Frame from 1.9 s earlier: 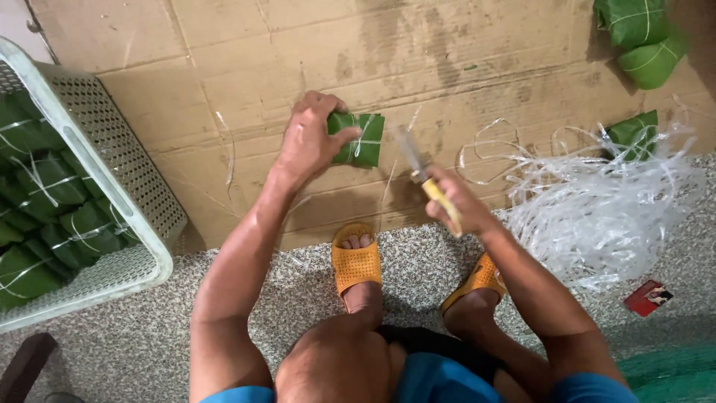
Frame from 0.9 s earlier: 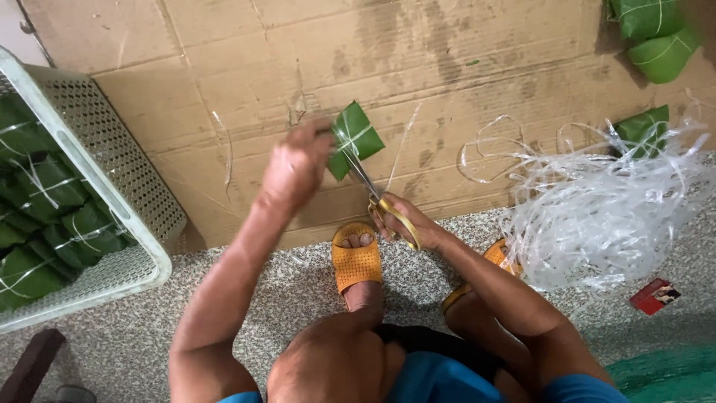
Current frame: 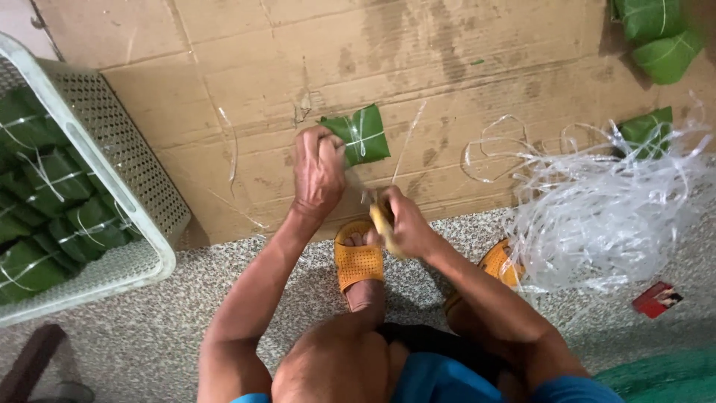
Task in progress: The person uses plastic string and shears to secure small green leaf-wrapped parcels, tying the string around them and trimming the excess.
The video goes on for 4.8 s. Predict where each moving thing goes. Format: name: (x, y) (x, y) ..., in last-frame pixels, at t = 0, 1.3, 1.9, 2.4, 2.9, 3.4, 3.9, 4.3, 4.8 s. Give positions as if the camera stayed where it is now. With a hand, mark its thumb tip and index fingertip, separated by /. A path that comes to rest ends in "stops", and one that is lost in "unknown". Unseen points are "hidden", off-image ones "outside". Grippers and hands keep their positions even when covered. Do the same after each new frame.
green leaf-wrapped parcel: (358, 137) (343, 135) (341, 130) (342, 130) (342, 132) (347, 132) (351, 137) (354, 140) (338, 112)
yellow-handled shears: (373, 207) (394, 181) (378, 188) (374, 190) (376, 189) (380, 189) (360, 174) (421, 156) (418, 162)
left hand: (345, 142)/(337, 145) (369, 166)/(338, 136) (353, 161)/(343, 146) (336, 150)/(335, 148) (326, 142)/(327, 147) (330, 143)/(323, 144) (337, 157)/(330, 154) (361, 154)/(344, 107) (343, 134)/(346, 118)
right hand: (366, 230)/(373, 204) (401, 206)/(379, 189) (385, 212)/(376, 199) (380, 213)/(378, 205) (384, 212)/(381, 205) (387, 213)/(383, 206) (361, 204)/(359, 189) (427, 188)/(400, 163) (422, 194)/(398, 171)

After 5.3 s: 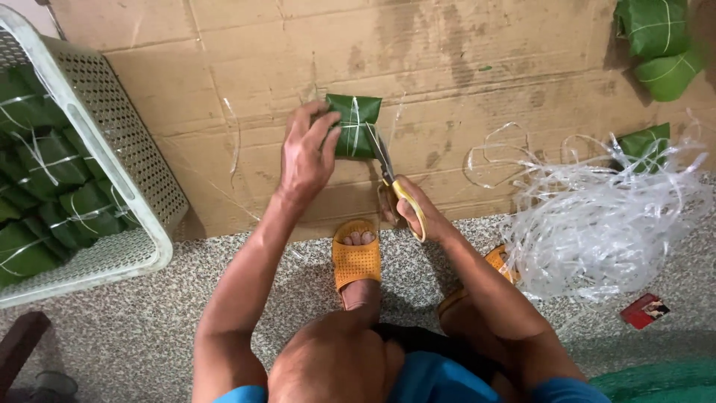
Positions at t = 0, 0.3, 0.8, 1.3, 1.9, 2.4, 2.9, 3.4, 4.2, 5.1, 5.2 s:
green leaf-wrapped parcel: (352, 125) (352, 135) (358, 140) (359, 141) (360, 137) (364, 138) (374, 132) (359, 131) outside hidden hidden
yellow-handled shears: (392, 181) (388, 185) (380, 193) (378, 198) (378, 191) (372, 189) (440, 137) (479, 56) (490, 59) stops
strip of clear plastic string: (394, 130) (394, 130) (394, 130) (394, 130) (394, 130) (394, 130) (394, 130) (394, 130) (394, 130) (427, 122) (427, 123)
strip of clear plastic string: (237, 140) (237, 140) (237, 140) (237, 140) (237, 140) (237, 140) (237, 140) (237, 140) (237, 140) (238, 137) (262, 131)
left hand: (337, 126)/(340, 112) (339, 145)/(342, 122) (337, 143)/(336, 140) (336, 138)/(335, 144) (335, 143)/(331, 144) (344, 147)/(335, 149) (344, 157)/(332, 139) (369, 165)/(325, 92) outside (259, 146)/(251, 147) (269, 144)/(265, 144)
right hand: (402, 199)/(386, 195) (400, 202)/(377, 203) (394, 212)/(384, 213) (384, 218)/(383, 214) (380, 210)/(383, 207) (371, 207)/(372, 199) (421, 158)/(432, 148) (442, 106)/(471, 85) (381, 172)/(382, 169) (435, 122)/(431, 110) (434, 122)/(430, 112)

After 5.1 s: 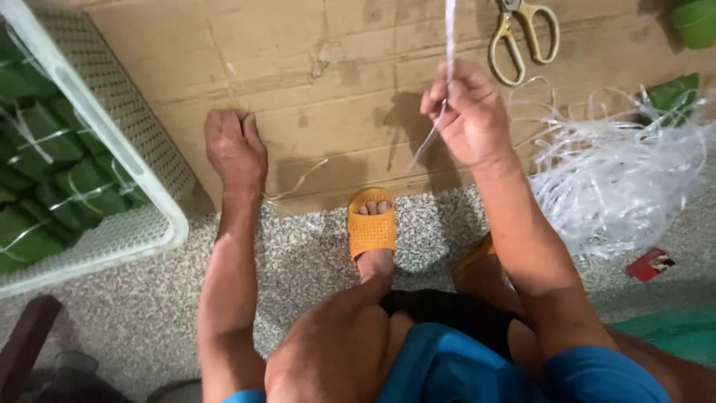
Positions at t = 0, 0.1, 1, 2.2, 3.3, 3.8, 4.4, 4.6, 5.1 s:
strip of clear plastic string: (449, 84) (451, 84) (344, 156) (377, 139) (419, 172) (422, 179) (433, 165) (435, 159) (428, 146)
strip of clear plastic string: (233, 106) (260, 99) (334, 125) (352, 144) (393, 172) (406, 193) (409, 156) (410, 144) (403, 149)
left hand: (256, 117)/(248, 117) (268, 114)/(264, 114) (342, 154)/(338, 155) (371, 142)/(377, 135) (394, 157)/(389, 170) (413, 184)/(415, 172) (400, 165)/(397, 166) (408, 154)/(409, 158) (395, 158)/(400, 160)
right hand: (449, 86)/(444, 72) (449, 85)/(445, 74) (368, 167)/(364, 152) (374, 150)/(371, 148) (409, 180)/(404, 169) (413, 186)/(405, 178) (408, 164)/(410, 163) (413, 162)/(411, 166) (436, 147)/(423, 150)

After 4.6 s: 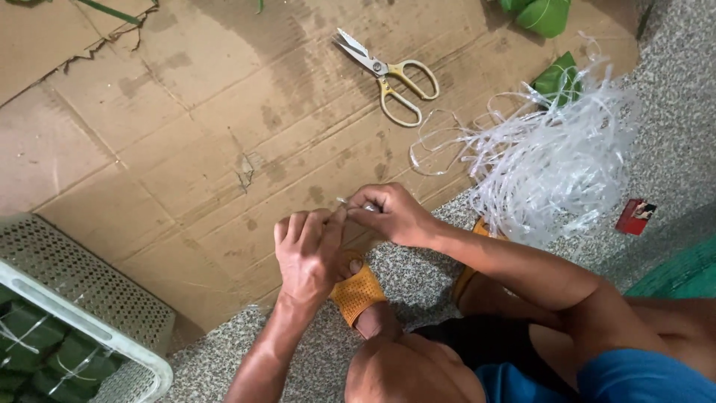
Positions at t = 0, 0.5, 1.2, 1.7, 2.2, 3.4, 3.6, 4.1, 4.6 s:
strip of clear plastic string: (367, 207) (352, 202) (339, 216) (350, 209) (366, 218) (364, 225) (368, 223) (377, 230) (399, 119)
strip of clear plastic string: (341, 204) (335, 211) (328, 217) (342, 213) (355, 221) (331, 212) (331, 200) (330, 188) (374, 186)
left hand: (340, 214)/(343, 216) (331, 222)/(335, 222) (331, 224)/(332, 227) (344, 218)/(346, 215) (362, 219)/(358, 210) (328, 213)/(333, 211) (335, 211)/(327, 197) (295, 190)/(309, 188) (346, 235)/(353, 236)
right hand: (349, 218)/(351, 221) (358, 201)/(349, 206) (346, 220)/(343, 222) (353, 215)/(346, 214) (363, 218)/(364, 215) (339, 211)/(339, 207) (356, 202)/(352, 199) (367, 196)/(367, 202) (406, 127)/(404, 132)

